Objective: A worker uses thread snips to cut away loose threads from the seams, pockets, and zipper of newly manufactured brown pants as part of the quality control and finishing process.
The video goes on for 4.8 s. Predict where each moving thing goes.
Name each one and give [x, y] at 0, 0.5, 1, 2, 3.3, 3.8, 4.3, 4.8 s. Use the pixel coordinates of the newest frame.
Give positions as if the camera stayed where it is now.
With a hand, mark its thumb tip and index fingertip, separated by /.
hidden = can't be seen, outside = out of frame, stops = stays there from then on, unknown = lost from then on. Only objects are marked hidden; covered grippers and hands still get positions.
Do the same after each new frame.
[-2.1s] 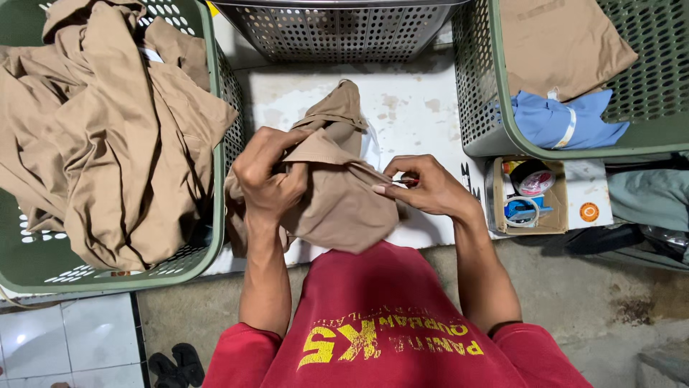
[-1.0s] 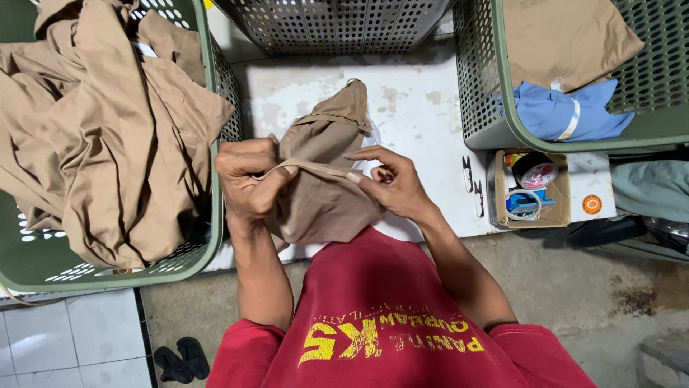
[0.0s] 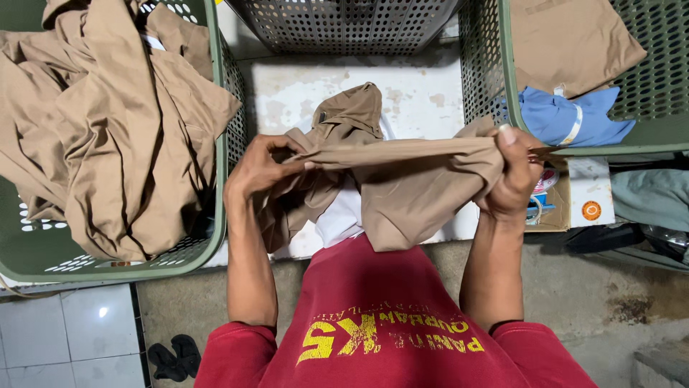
brown pants: [361, 172] [360, 171] [358, 174] [353, 173] [337, 172] [342, 169] [348, 173] [349, 176]
red thread snips: [541, 157] [548, 141] [525, 156] hidden [456, 182] [436, 221] [426, 212] [419, 216]
left hand: [312, 164]/[306, 156] [296, 151]/[296, 157] [302, 160]/[292, 153] [263, 129]/[262, 136] [308, 212]/[318, 201] [335, 229]/[347, 239] [348, 214]/[351, 233] [348, 216]/[351, 235]
right hand: [505, 131]/[493, 155] [513, 122]/[510, 150] [461, 163]/[476, 151] [441, 185]/[442, 192] [417, 191]/[421, 170] [387, 244]/[381, 214] [403, 218]/[398, 189] [394, 217]/[391, 192]

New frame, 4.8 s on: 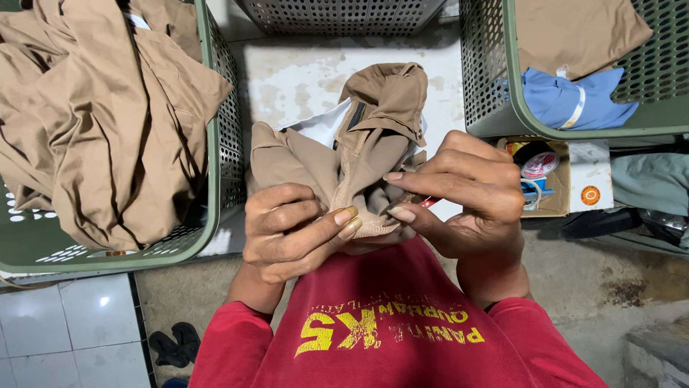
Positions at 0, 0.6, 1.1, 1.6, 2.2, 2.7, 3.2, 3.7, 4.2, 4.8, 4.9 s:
red thread snips: [420, 203] [418, 200] [435, 202] [424, 204] [423, 201] stops
left hand: [346, 203]/[349, 222] [343, 201]/[353, 219] [348, 196]/[352, 213] [346, 194]/[354, 212] [351, 191]/[352, 207] [350, 191]/[354, 211] [350, 193]/[354, 209] [350, 193]/[353, 207] [352, 189]/[353, 206] [348, 193]/[353, 207] [344, 199]/[354, 208]
right hand: [394, 203]/[391, 178] [389, 201]/[392, 178] [412, 214]/[407, 189] [403, 215]/[410, 194] [402, 212]/[410, 193] [406, 215]/[400, 190] stops

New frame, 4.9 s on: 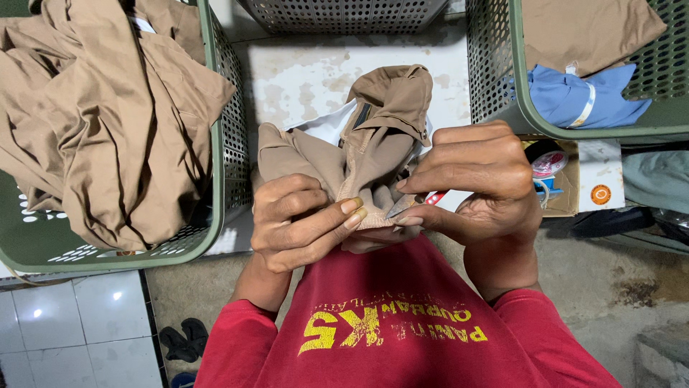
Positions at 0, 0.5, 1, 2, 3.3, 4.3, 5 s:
red thread snips: [419, 203] [412, 198] [413, 191] [415, 192] [435, 196] [438, 165] [397, 159]
left hand: [344, 204]/[353, 213] [345, 198]/[353, 212] [347, 198]/[354, 211] [342, 198]/[352, 208] [350, 206]/[358, 214] [303, 193]/[315, 171] [303, 129]/[304, 133]
right hand: [402, 217]/[400, 190] [398, 214]/[392, 190] [402, 206]/[393, 186] [407, 210]/[396, 187] [390, 191]/[392, 200] [385, 158]/[387, 152] [369, 166]/[372, 160]

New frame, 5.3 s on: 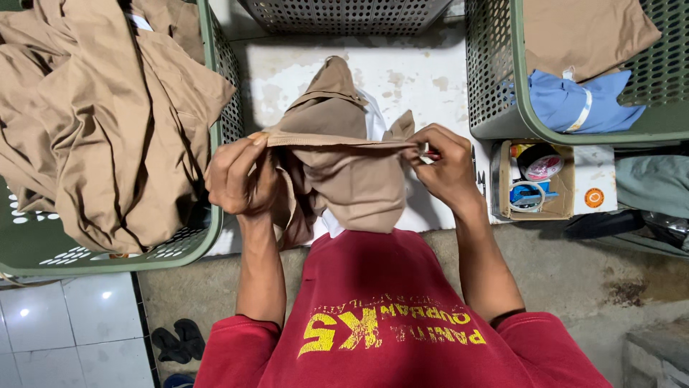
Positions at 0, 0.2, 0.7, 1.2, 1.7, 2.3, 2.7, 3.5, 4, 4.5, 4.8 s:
brown pants: [339, 154] [343, 148] [344, 144] [325, 153] [324, 159] [337, 165] [337, 166] [325, 153] [328, 158] [327, 157] [324, 153]
red thread snips: [422, 153] [453, 174] [425, 189] [390, 186] [397, 186] [465, 167] [472, 165] [413, 175] [417, 176] [431, 171] [413, 165]
left hand: [266, 134]/[268, 141] [262, 142]/[259, 147] [332, 146]/[336, 148] [272, 125]/[279, 122] [276, 121]/[276, 118] [286, 154]/[280, 168] [299, 176]/[289, 171] [373, 171]/[371, 177] [343, 160]/[339, 171] [343, 188]/[335, 168] [353, 190]/[351, 187]
right hand: [408, 144]/[406, 146] [434, 134]/[435, 144] [398, 171]/[410, 158] [365, 192]/[360, 193] [375, 196]/[379, 187] [421, 176]/[442, 189] [430, 169]/[450, 186] [378, 183]/[385, 187] [391, 186]/[394, 188] [394, 175]/[393, 187] [379, 175]/[380, 175]

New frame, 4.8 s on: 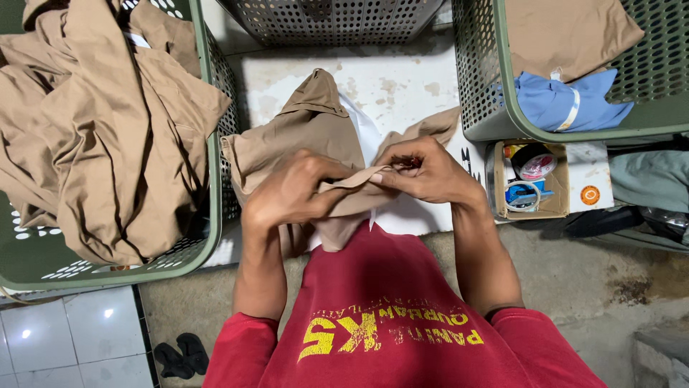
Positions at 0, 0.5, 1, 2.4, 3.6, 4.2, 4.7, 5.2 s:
brown pants: [318, 156] [317, 160] [312, 170] [303, 158] [317, 165] [316, 157] [302, 164] [305, 170]
red thread snips: [405, 165] [437, 122] [447, 125] hidden [397, 188] [384, 152] [345, 164] [444, 158]
left hand: [347, 192]/[345, 189] [310, 208]/[326, 202] [274, 201]/[288, 192] [294, 171]/[289, 166] [299, 150]/[298, 155] [306, 147]/[308, 152] [284, 167]/[286, 172] [274, 170]/[272, 170]
right hand: [373, 176]/[373, 176] [403, 130]/[406, 118] [416, 126]/[426, 138] [355, 215]/[368, 178] [370, 191]/[373, 198] [362, 154]/[371, 164] [333, 145]/[346, 154] [410, 155]/[419, 157]

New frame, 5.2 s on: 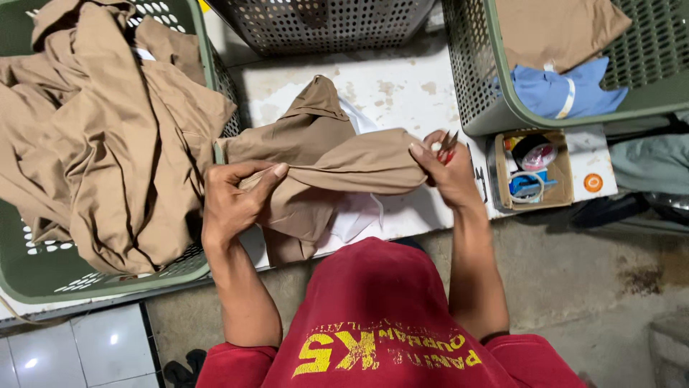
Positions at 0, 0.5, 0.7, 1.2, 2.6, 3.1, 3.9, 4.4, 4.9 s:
brown pants: [312, 167] [322, 167] [325, 164] [327, 165] [325, 164] [325, 162] [327, 158] [328, 155] [335, 150]
red thread snips: [447, 149] [457, 157] [429, 160] [441, 157] [498, 141] [485, 147] [533, 135] [536, 132] [516, 137]
left hand: [283, 167]/[281, 167] [282, 170]/[279, 173] [292, 167]/[290, 171] [300, 169]/[296, 175] [265, 179]/[262, 185] [251, 172]/[252, 178] [285, 168]/[276, 180] [287, 161]/[280, 175] [264, 144]/[255, 149]
right hand: [413, 148]/[421, 150] [418, 172]/[425, 142] [408, 174]/[419, 182] [431, 183]/[409, 159] [459, 138]/[468, 132] [441, 161]/[444, 137] [483, 137]/[498, 127] [491, 132]/[507, 127] [469, 138]/[484, 130]

